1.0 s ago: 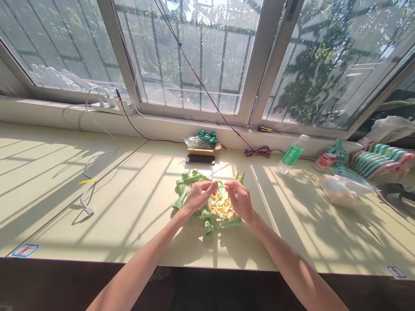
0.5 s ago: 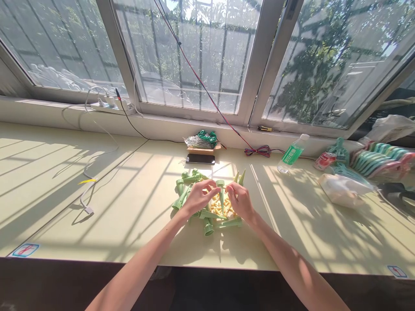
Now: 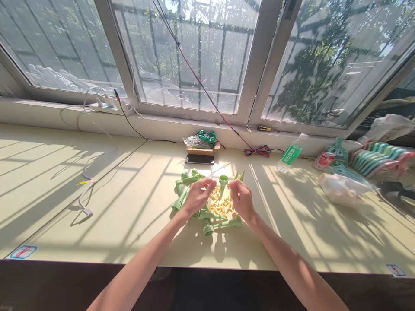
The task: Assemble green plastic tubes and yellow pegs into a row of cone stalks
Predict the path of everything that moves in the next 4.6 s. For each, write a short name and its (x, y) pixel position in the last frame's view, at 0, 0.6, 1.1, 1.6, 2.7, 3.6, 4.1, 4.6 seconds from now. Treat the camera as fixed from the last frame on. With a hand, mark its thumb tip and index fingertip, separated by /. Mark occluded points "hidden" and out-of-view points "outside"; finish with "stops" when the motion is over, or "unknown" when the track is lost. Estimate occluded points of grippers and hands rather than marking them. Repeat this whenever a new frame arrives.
left hand: (217, 182)/(218, 188) (221, 187)/(218, 198) (222, 192)/(221, 190) (217, 181)/(215, 201) (215, 179)/(218, 203) (223, 196)/(223, 181) (218, 180)/(217, 192) (221, 183)/(219, 200)

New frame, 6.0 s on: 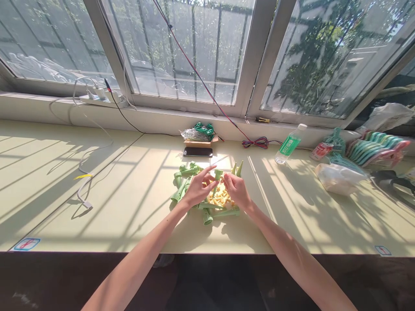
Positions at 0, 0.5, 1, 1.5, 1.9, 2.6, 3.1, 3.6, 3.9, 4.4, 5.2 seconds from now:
green plastic cone tube: (218, 177) (209, 176) (210, 177) (211, 183) (209, 186) (212, 192) (212, 191) (210, 190) stops
left hand: (219, 181)/(218, 165) (212, 176)/(210, 166) (213, 179)/(210, 171) (217, 184)/(213, 175) (214, 184)/(211, 178) (214, 176)/(214, 178) (216, 179)/(216, 183) (210, 179)/(209, 177) (210, 180)/(210, 180) (208, 175)/(212, 174) (212, 176)/(213, 174)
right hand: (225, 175)/(226, 187) (221, 185)/(216, 184) (220, 188)/(217, 188) (220, 188)/(219, 188) (221, 186)/(220, 188) (224, 175)/(221, 177) (221, 179)/(218, 180) (225, 175)/(222, 176) (225, 175)/(221, 176) (225, 175)/(221, 176) (222, 178)/(219, 179)

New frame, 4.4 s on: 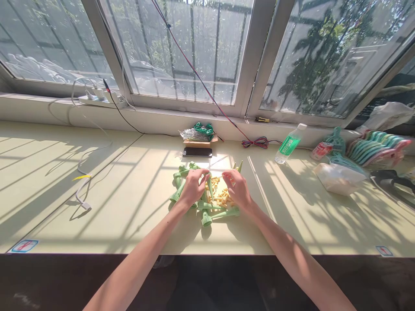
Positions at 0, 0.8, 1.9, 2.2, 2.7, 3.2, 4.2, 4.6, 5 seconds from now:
right hand: (225, 176)/(221, 176) (222, 178)/(219, 179) (221, 178)/(220, 183) (220, 180)/(217, 182) (219, 180)/(217, 181) (221, 178)/(222, 189) (220, 180)/(220, 184) (223, 176)/(226, 191) (219, 180)/(221, 188)

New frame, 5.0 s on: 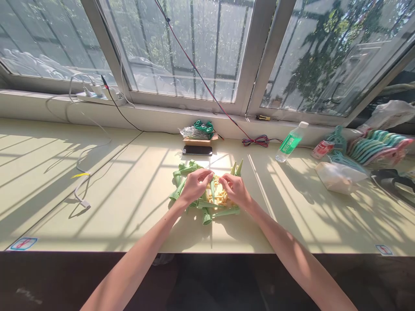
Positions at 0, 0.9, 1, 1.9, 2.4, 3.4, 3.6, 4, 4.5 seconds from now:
green plastic cone tube: (213, 188) (212, 188) (212, 186) (213, 180) stops
left hand: (215, 175)/(215, 175) (216, 175)/(216, 175) (215, 173)/(216, 175) (219, 181)/(220, 181) (221, 183)/(221, 186) (219, 183)/(218, 185) (219, 183)/(218, 187) (220, 183)/(219, 183) (219, 183)/(219, 183)

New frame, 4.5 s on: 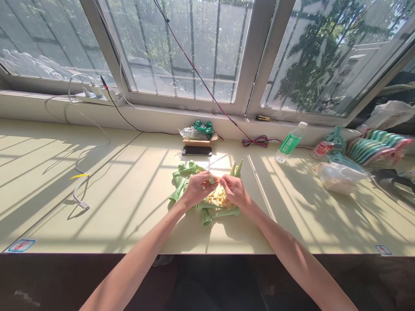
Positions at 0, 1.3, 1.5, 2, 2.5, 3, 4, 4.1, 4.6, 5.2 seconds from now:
green plastic cone tube: (211, 180) (212, 183) (220, 178) (225, 178) (226, 178) (226, 175) hidden hidden hidden (229, 169)
left hand: (218, 184)/(218, 184) (218, 186)/(222, 180) (218, 182)/(218, 177) (209, 174)/(211, 174) (201, 173)/(203, 170) (200, 174)/(201, 170) (217, 182)/(222, 173) (217, 184)/(224, 175) (214, 179)/(218, 171) (216, 175)/(215, 172)
right hand: (220, 179)/(224, 188) (218, 181)/(217, 184) (225, 175)/(223, 179) (228, 171)/(226, 173) (227, 172)/(226, 171) (232, 170)/(234, 162) (219, 179)/(220, 172) (217, 181)/(219, 173) (219, 180)/(223, 170) (216, 185)/(217, 175)

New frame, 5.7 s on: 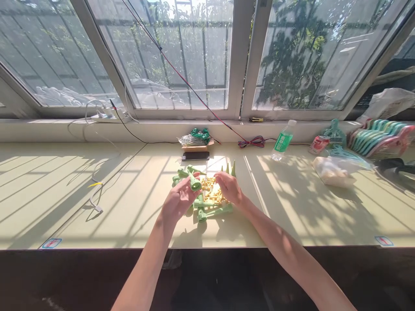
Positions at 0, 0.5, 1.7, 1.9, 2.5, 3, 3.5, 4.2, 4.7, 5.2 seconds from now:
green plastic cone tube: (195, 182) (183, 180) (200, 178) (199, 178) (200, 179) (201, 179) (202, 180) stops
left hand: (191, 178)/(197, 173) (182, 177)/(186, 173) (204, 174)/(203, 172) (203, 174)/(202, 172) (203, 174)/(204, 171) (205, 176)/(205, 172) (205, 175)/(205, 172) (206, 176)/(208, 176) stops
right hand: (217, 176)/(213, 180) (214, 180)/(212, 181) (214, 184)/(212, 186) (216, 184)/(213, 185) (209, 194)/(207, 194) (213, 194)/(209, 195) (213, 185)/(211, 186) (214, 181)/(209, 181) (212, 183)/(210, 183) (212, 184)/(207, 183)

